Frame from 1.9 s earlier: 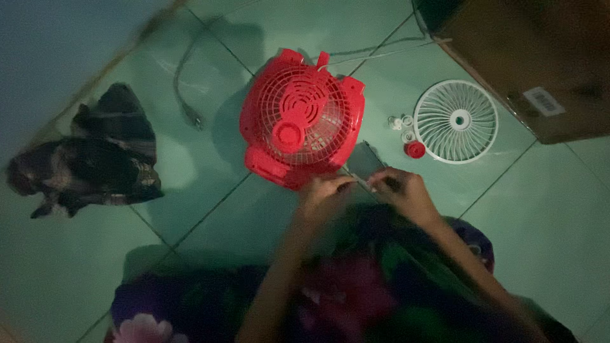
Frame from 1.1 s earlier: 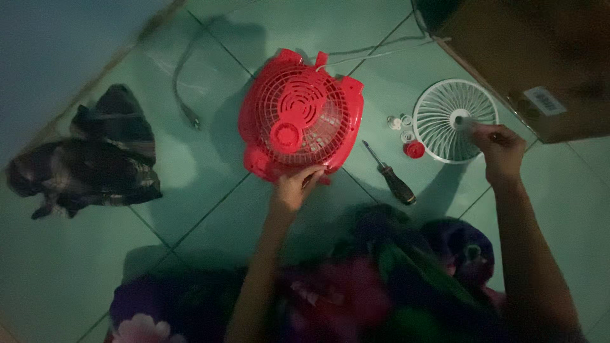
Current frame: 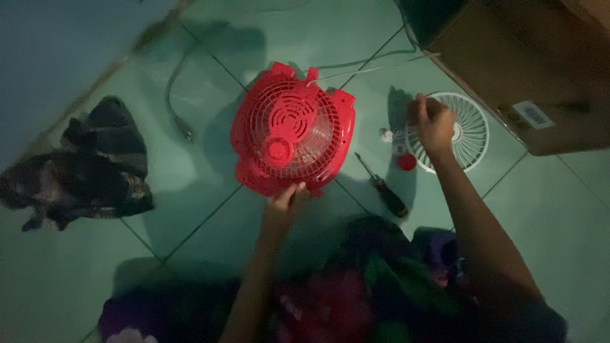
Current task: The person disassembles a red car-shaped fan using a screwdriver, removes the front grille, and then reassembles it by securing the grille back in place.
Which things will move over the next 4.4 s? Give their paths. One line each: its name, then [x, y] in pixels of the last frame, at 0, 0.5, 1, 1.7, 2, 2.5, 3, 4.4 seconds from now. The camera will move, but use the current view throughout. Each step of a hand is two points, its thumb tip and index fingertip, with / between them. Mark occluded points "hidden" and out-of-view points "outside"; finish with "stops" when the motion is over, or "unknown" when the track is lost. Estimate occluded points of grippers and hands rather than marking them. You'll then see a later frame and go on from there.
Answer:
red car-shaped fan: [294, 131] [304, 131] [304, 131] [303, 131] [312, 132] [305, 129] stops
black and orange screwdriver: [384, 190] [384, 190] [384, 190] [387, 191] [414, 205] [305, 210] [252, 222] [269, 229]
left hand: [305, 190]/[302, 196] [256, 187]/[253, 183] [249, 183]/[254, 201] [255, 178]/[255, 177] [246, 187]/[244, 175] [266, 183]/[250, 170] [283, 180]/[247, 169] [283, 181]/[246, 167]
right hand: [419, 100]/[414, 110] [364, 163]/[366, 168] [327, 199]/[329, 186] [393, 203]/[401, 194] [431, 201]/[436, 201] [330, 184]/[337, 174] [286, 202]/[313, 184] [301, 205]/[321, 184]

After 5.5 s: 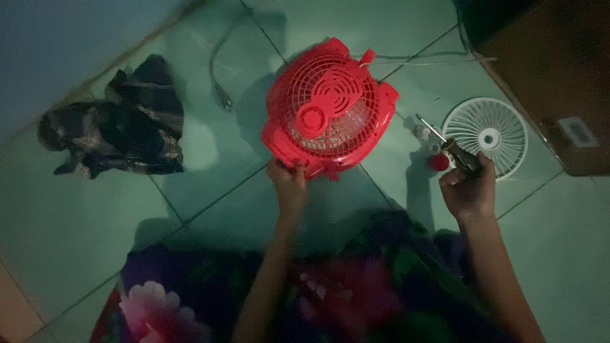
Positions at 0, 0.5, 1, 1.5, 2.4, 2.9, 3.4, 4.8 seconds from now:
red car-shaped fan: [330, 110] [316, 103] [269, 105] [257, 97] [260, 79] [233, 120] [249, 129] [303, 147]
black and orange screwdriver: [456, 152] [466, 149] [471, 90] [399, 57] [405, 143] [430, 159] [442, 141] [401, 154]
left hand: [306, 158]/[297, 161] [279, 133]/[255, 109] [219, 118]/[196, 103] [204, 80]/[190, 61] [213, 116]/[217, 107] [166, 148]/[185, 134] [188, 130]/[194, 133] [341, 158]/[316, 109]
right hand: [479, 151]/[466, 156] [490, 153]/[475, 148] [499, 90]/[483, 93] [384, 58]/[405, 42] [425, 116]/[417, 127] [451, 140]/[444, 148] [468, 126]/[444, 139] [423, 144]/[405, 152]

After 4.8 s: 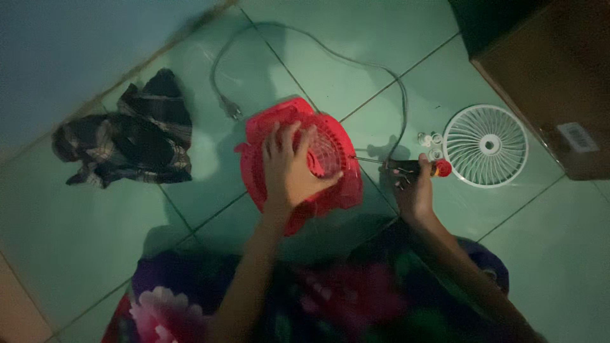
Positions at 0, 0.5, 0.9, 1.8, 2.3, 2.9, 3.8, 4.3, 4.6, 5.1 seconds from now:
black and orange screwdriver: [402, 166] [401, 170] [406, 174] [405, 184] [396, 181] [391, 179] [386, 176] [368, 152] [359, 156] [361, 158]
left hand: [338, 175]/[312, 127] [271, 113]/[260, 101] [277, 107]/[272, 100] [285, 104]/[283, 95] [284, 105]/[283, 95] [278, 107]/[275, 97] [277, 109]/[275, 99] [280, 114]/[274, 107] [282, 118]/[280, 109] [335, 154]/[312, 126]
right hand: [424, 156]/[406, 163] [419, 158]/[412, 168] [423, 163]/[417, 169] [414, 181]/[414, 180] [393, 183]/[402, 174] [385, 184]/[396, 173] [376, 182]/[388, 168] [350, 153]/[376, 145] [348, 166]/[361, 157] [364, 169]/[349, 157]

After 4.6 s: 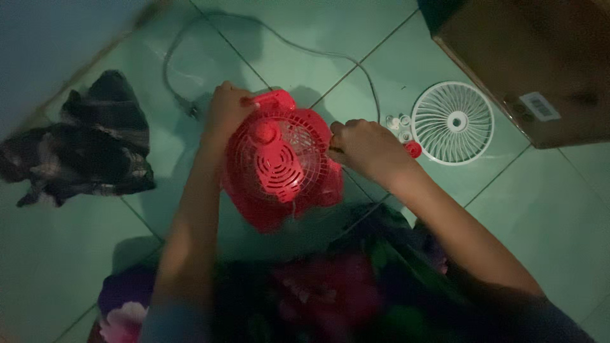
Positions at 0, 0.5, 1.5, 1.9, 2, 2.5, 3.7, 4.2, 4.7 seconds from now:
black and orange screwdriver: [336, 143] [339, 144] [343, 150] [341, 148] [344, 149] [340, 148] [342, 155] [345, 151] [342, 149]
left hand: [256, 107]/[252, 97] [312, 142]/[285, 114] stops
right hand: [327, 154]/[339, 144] [343, 156]/[327, 144] [345, 157]/[354, 145] [354, 150]/[335, 150] [347, 167]/[323, 133] [345, 159]/[340, 154] [361, 160]/[340, 155] [344, 155]/[333, 145] [343, 158]/[334, 136]

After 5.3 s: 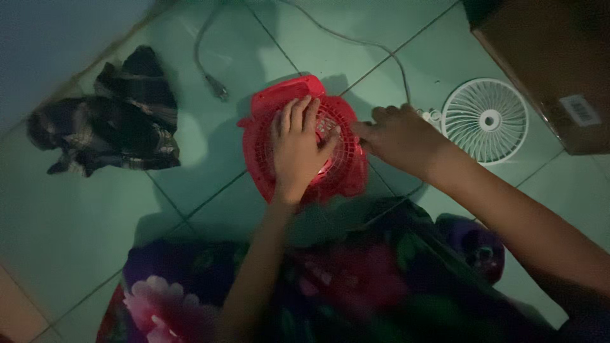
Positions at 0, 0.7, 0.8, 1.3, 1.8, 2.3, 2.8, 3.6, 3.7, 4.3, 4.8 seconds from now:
black and orange screwdriver: [366, 141] [363, 138] [364, 141] [363, 140] [369, 136] [376, 128] [375, 131] [371, 126] [367, 130] [363, 130] [370, 130]
right hand: [365, 149]/[363, 131] [376, 136]/[383, 135] [360, 139]/[374, 135] [389, 134]/[359, 146] [375, 140]/[401, 132] [368, 147]/[378, 111] [359, 143]/[370, 116] [356, 139]/[375, 110] [357, 133]/[384, 121] [355, 120]/[382, 118] [357, 133]/[373, 109]

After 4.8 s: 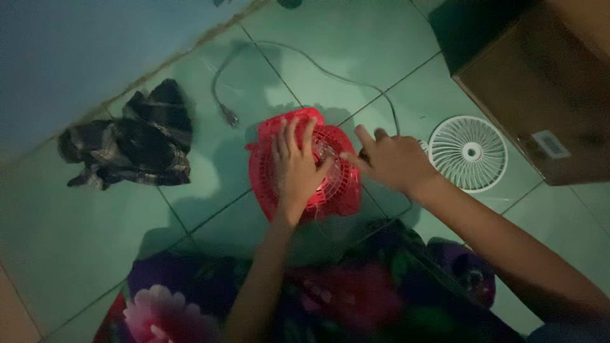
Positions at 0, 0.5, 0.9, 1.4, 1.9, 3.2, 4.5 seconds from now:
black and orange screwdriver: [364, 155] [365, 157] [408, 132] [429, 192] [415, 204] [397, 214] [377, 192]
left hand: [330, 155]/[309, 121] [331, 156]/[311, 128] [333, 155]/[312, 130] [289, 119]/[274, 96] [280, 107]/[271, 105] stops
right hand: [353, 158]/[367, 137] [355, 168]/[362, 139] [412, 134]/[420, 128] [446, 200]/[441, 201] [431, 213]/[424, 208] [401, 228]/[406, 213] [378, 215]/[380, 189]

